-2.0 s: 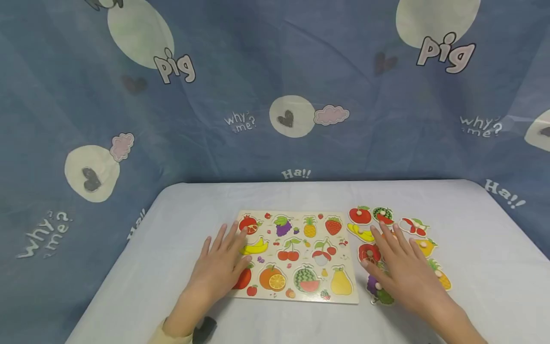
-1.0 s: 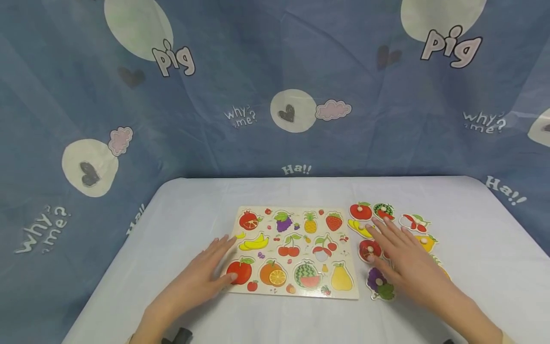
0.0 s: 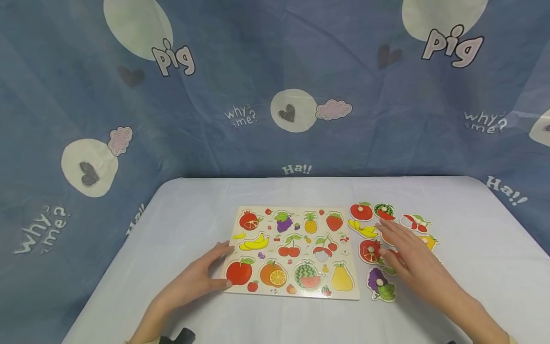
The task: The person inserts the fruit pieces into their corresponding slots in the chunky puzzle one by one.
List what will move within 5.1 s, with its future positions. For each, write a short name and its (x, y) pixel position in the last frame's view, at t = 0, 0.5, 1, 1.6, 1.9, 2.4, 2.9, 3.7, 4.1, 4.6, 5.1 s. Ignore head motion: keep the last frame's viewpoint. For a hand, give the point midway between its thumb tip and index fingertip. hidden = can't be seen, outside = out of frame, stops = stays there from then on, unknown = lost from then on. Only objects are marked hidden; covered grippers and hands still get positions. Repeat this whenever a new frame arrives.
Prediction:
right hand: (365, 239) (364, 238) (368, 241) (366, 245) (366, 245) (364, 247) (363, 250) (358, 252) (358, 251) (360, 248) (356, 246)

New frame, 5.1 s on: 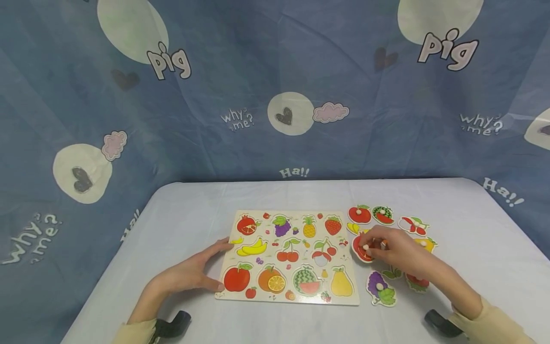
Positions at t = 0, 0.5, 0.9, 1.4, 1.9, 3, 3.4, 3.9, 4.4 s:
red pomegranate puzzle piece: (364, 247) (355, 244) (349, 240) (342, 236) (334, 233) (315, 228) (307, 225) (297, 221) (288, 219)
right hand: (356, 249) (346, 245) (341, 241) (332, 237) (325, 234) (304, 229) (297, 226) (288, 222) (279, 219)

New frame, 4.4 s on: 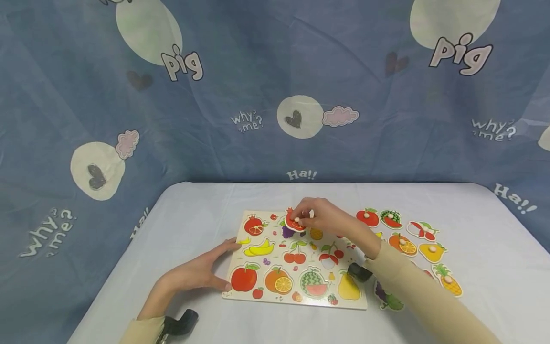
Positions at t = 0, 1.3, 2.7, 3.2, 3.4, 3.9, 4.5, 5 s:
red pomegranate puzzle piece: (296, 221) (276, 218) (258, 222) (256, 226) stops
right hand: (286, 221) (267, 218) (250, 221) (247, 224) (246, 224) (244, 225) (244, 226) (249, 222)

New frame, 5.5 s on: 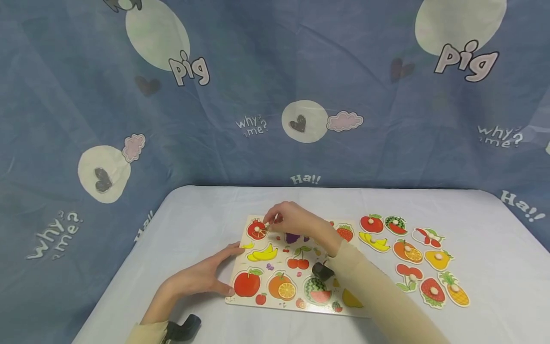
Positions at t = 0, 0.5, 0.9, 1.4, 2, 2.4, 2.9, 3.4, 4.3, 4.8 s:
right hand: (259, 226) (265, 226) (276, 231) (289, 235) (300, 237) (313, 241) (330, 254) (347, 269) (368, 288) (376, 295)

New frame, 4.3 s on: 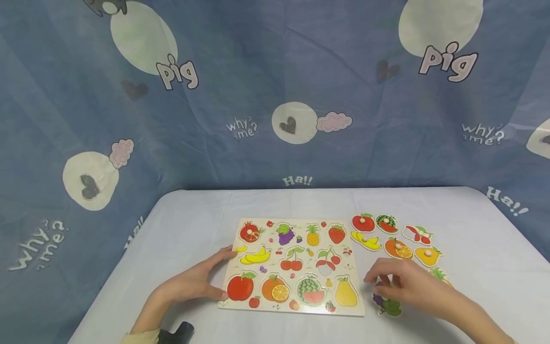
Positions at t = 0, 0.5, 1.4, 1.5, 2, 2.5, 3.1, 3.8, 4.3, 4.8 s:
purple grape puzzle piece: (386, 301) (386, 301) (386, 299) (386, 300) (387, 300) (387, 302) (384, 302) (374, 299) (365, 292) (353, 287)
right hand: (360, 287) (368, 293) (371, 300) (372, 300) (372, 299) (374, 301) (373, 299) (363, 296) (357, 289) (346, 284)

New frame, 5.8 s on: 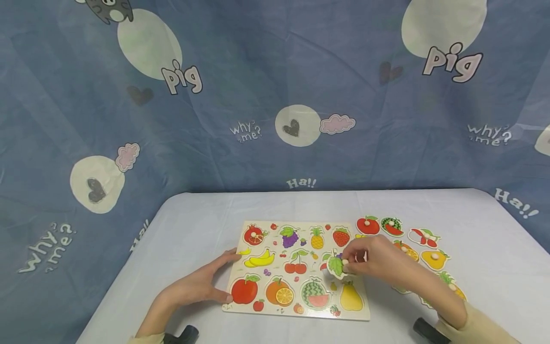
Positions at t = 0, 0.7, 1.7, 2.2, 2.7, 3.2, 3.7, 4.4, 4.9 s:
purple grape puzzle piece: (341, 265) (329, 252) (316, 244) (307, 240) (300, 238) (296, 234) (291, 232) (288, 234) (288, 236)
right hand: (336, 265) (323, 253) (308, 245) (300, 240) (293, 239) (288, 232) (283, 231) (280, 233) (281, 237)

